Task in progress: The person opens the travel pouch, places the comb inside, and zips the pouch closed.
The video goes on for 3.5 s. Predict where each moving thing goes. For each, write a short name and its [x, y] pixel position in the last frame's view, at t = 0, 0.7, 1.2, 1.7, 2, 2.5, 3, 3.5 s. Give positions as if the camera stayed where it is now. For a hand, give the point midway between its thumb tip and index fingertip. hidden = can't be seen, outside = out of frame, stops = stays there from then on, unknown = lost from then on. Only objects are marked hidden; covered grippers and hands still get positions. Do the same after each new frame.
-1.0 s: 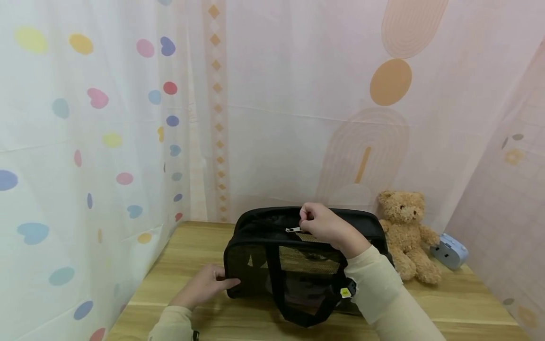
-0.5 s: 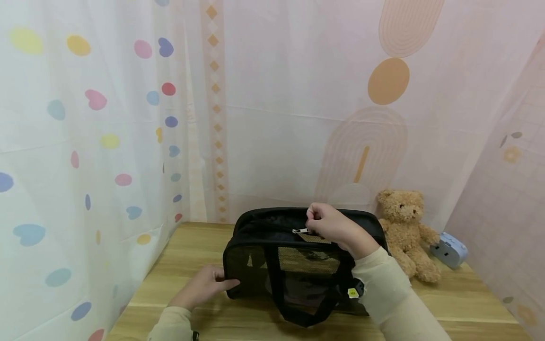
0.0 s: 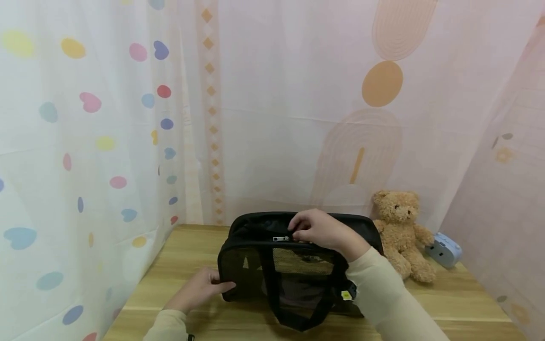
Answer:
right hand: [278, 231] [266, 238] [265, 239] [276, 236] [287, 230] [303, 224] [321, 223] unknown

